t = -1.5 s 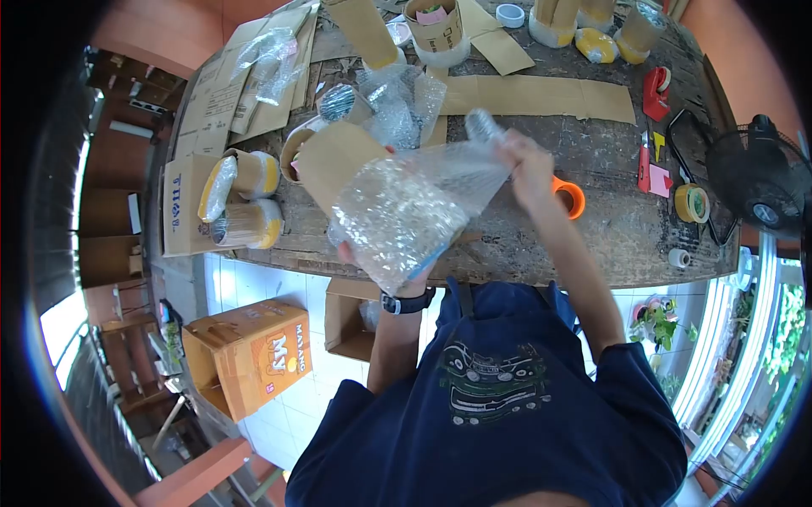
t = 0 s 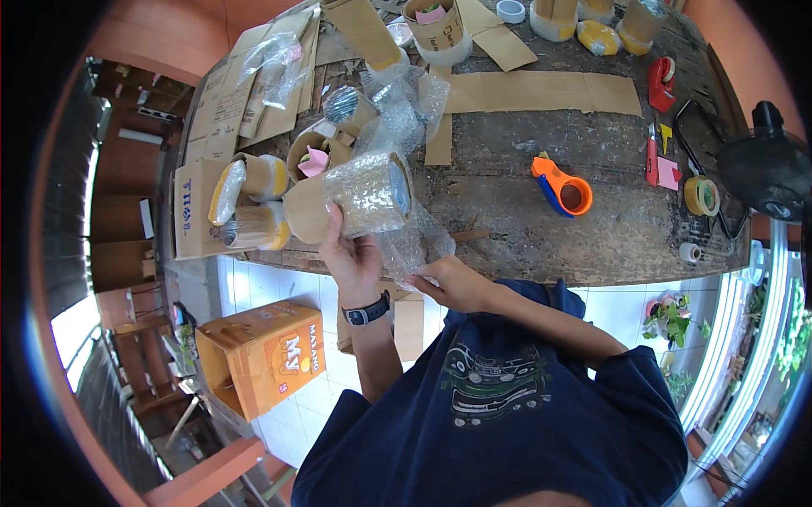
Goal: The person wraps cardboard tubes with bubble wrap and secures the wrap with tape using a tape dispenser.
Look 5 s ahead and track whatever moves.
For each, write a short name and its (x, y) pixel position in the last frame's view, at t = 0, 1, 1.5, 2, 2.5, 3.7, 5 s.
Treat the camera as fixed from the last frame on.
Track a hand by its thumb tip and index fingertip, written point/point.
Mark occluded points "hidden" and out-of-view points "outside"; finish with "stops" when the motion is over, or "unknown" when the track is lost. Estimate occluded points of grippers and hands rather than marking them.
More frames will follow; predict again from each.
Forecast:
small cardboard tube with plant: (348, 199) (372, 201) (394, 207) (400, 191) (396, 192) (436, 240) (384, 200)
bubble wrap strip: (387, 209) (395, 203) (428, 197) (439, 188) (455, 201) (469, 240) (422, 204)
left hand: (325, 208)/(329, 191) (351, 224)/(352, 193) (398, 267)/(380, 207) (409, 240)/(397, 195) (397, 242)/(383, 207) (410, 298)/(407, 213) (367, 233)/(359, 200)
right hand: (412, 281)/(420, 284) (418, 210)/(429, 159) (434, 219)/(435, 173) (441, 236)/(437, 199) (542, 211)/(502, 154) (459, 207)/(429, 217) (473, 273)/(457, 238)

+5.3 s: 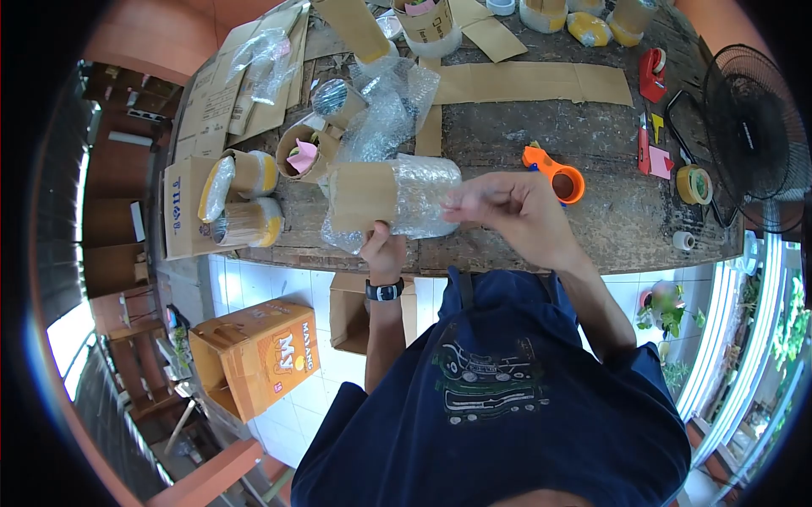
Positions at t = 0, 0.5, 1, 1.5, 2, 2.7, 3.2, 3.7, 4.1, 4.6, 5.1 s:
small cardboard tube with plant: (391, 196) (401, 204) (412, 189) (453, 207) (464, 188) (459, 189) (456, 189) (453, 191) (450, 191) (455, 193) (460, 192)
bubble wrap strip: (426, 196) (433, 212) (428, 206) (463, 228) (470, 205) (465, 207) (462, 208) (450, 210) (445, 211) (455, 213) (460, 214)
orange and blue tape dispenser: (556, 175) (556, 175) (556, 175) (556, 175) (551, 169) (516, 201) (505, 200) (490, 197) (487, 204) (539, 210) (498, 209)
left hand: (371, 227)/(371, 189) (369, 219)/(386, 185) (395, 217)/(409, 199) (475, 227)/(452, 205) (483, 209)/(437, 183) (482, 218)/(472, 198) (486, 222)/(463, 186) (460, 220)/(433, 183) (453, 208)/(429, 182) (456, 206)/(431, 184) (456, 208)/(435, 185)
right hand: (465, 219)/(452, 193) (455, 175)/(453, 180) (463, 188)/(460, 191) (486, 230)/(492, 212) (539, 191)/(554, 188) (524, 207)/(532, 216) (512, 206)/(526, 206) (493, 205)/(513, 201) (491, 211)/(507, 211) (537, 218)/(559, 220) (504, 218)/(520, 210)

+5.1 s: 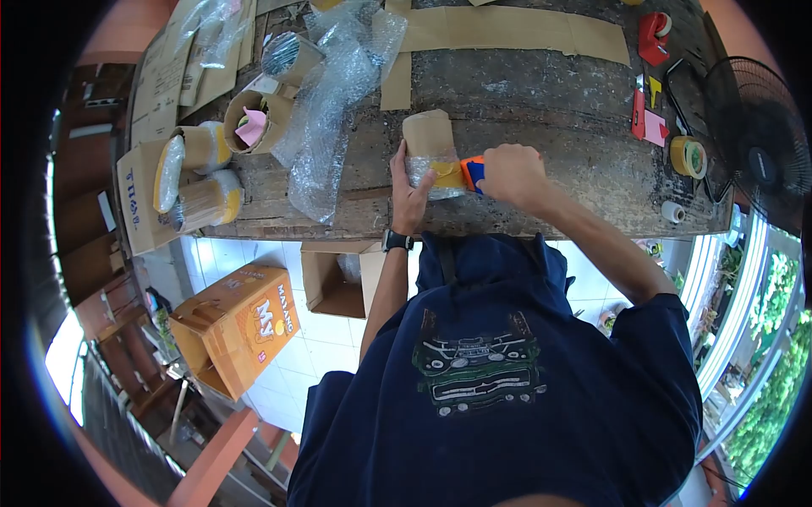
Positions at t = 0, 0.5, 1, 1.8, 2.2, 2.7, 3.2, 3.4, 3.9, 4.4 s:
small cardboard tube with plant: (433, 152) (422, 155) (416, 171) (334, 192) (396, 214) (292, 200) (242, 205) (235, 184) (246, 177) (246, 177)
bubble wrap strip: (434, 176) (430, 174) (434, 188) (352, 235) (399, 235) (313, 243) (268, 206) (254, 176) (265, 172) (265, 172)
orange and blue tape dispenser: (477, 174) (545, 123) (541, 138) stops
wide bubble wrap strip: (326, 117) (326, 117) (326, 117) (326, 117) (326, 117) (326, 117) (326, 117) (338, 112) (351, 108) (409, 74)
left hand: (429, 171)/(404, 144) (411, 164)/(394, 153) (435, 186)/(396, 167) (324, 280)/(315, 166) (378, 240)/(356, 199) (277, 252)/(303, 172) (256, 213)/(237, 199) (250, 180)/(222, 183) (273, 193)/(252, 206) (377, 109)/(353, 87)
right hand: (485, 184)/(502, 174) (530, 141)/(550, 143) (496, 182)/(512, 149) (434, 247)/(423, 169) (403, 219)/(385, 200) (313, 248)/(340, 161) (335, 155)/(333, 114) (367, 91)/(369, 67) (411, 52)/(424, 41) (486, 44)/(484, 19)

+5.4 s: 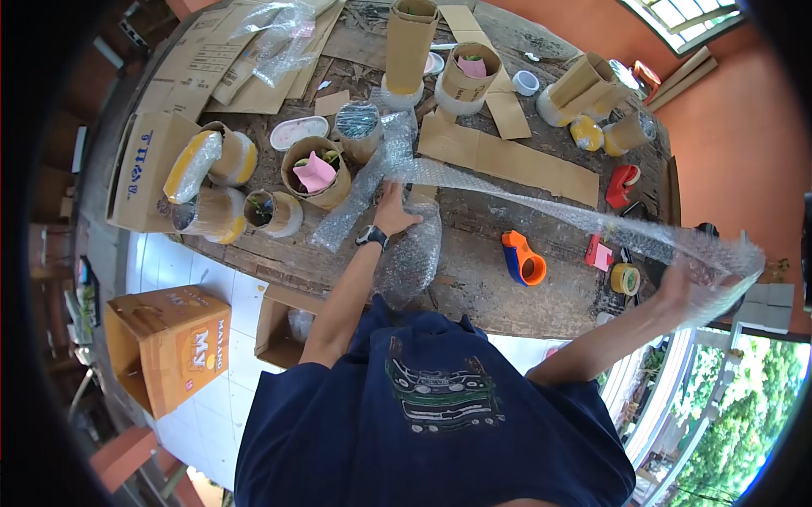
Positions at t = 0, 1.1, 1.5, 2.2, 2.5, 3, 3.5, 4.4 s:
wide bubble wrap strip: (533, 203) (425, 207) (430, 210) (429, 238) (428, 233) (407, 163) (380, 142) (380, 142)
long bubble wrap strip: (359, 188) (359, 188) (359, 188) (359, 188) (372, 179) (420, 208) (454, 198) (489, 242)
left hand: (421, 215)/(401, 180) (414, 207)/(412, 194) (414, 204)/(417, 195) (353, 235)/(336, 213) (359, 230)/(349, 220) (429, 228)/(430, 210) (444, 232)/(430, 211) (376, 267)/(370, 217)
right hand: (746, 272)/(738, 251) (435, 208)/(435, 202) (444, 214)/(441, 203) (424, 294)/(422, 270) (432, 271)/(435, 247) (439, 202)/(439, 191) (461, 215)/(461, 196) (616, 259)/(628, 221)

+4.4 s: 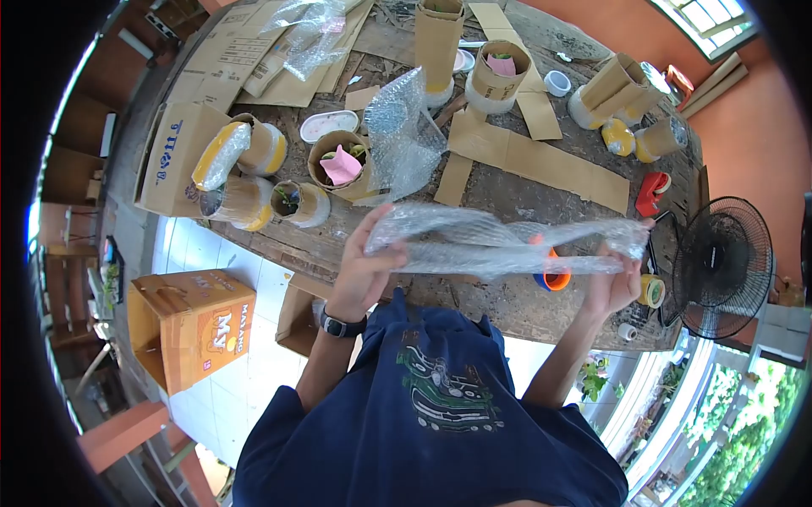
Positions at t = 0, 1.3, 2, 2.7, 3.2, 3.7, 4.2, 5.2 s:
wide cardboard tube with pink note and yellow tape: (343, 166) (343, 166) (343, 166) (343, 166) (343, 165) (329, 165) (285, 212) (403, 210)
long bubble wrap strip: (501, 243) (492, 273) (520, 296) (529, 310) (521, 330) (517, 341) (476, 281) (481, 265)
left hand: (394, 262)/(391, 212) (250, 300)/(230, 299) (268, 320)/(267, 319) (384, 222)/(362, 207) (367, 200)/(340, 178) (369, 193)/(333, 175) (315, 261)/(309, 222) (339, 256)/(384, 229)
right hand: (637, 270)/(652, 230) (639, 275)/(649, 270) (654, 289)/(668, 285) (687, 318)/(711, 311) (684, 344)/(712, 339) (683, 336)/(709, 329) (543, 225)/(555, 177) (443, 321)/(403, 317)

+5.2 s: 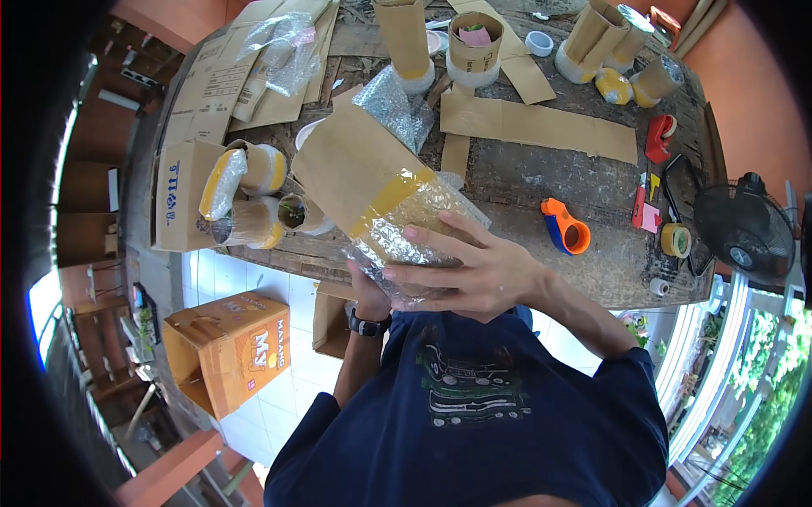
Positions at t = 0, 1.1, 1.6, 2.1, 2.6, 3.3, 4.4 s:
wide cardboard tube with pink note and yellow tape: (384, 200) (395, 199) (375, 208) (365, 200) (412, 188) (457, 172) (426, 179)
long bubble wrap strip: (419, 241) (421, 235) (407, 245) (404, 239) (471, 234) (491, 218) (460, 214)
left hand: (341, 257)/(383, 222) (360, 263)/(392, 220) (348, 283)/(376, 227) (358, 278)/(377, 228) (441, 276)/(424, 215) (455, 259)/(450, 236) (441, 241)/(441, 236)
right hand: (451, 303)/(406, 306) (500, 219)/(481, 191) (480, 225)/(470, 204) (471, 312)/(447, 201) (458, 279)/(475, 207) (505, 240)/(503, 189) (453, 248)/(493, 189)

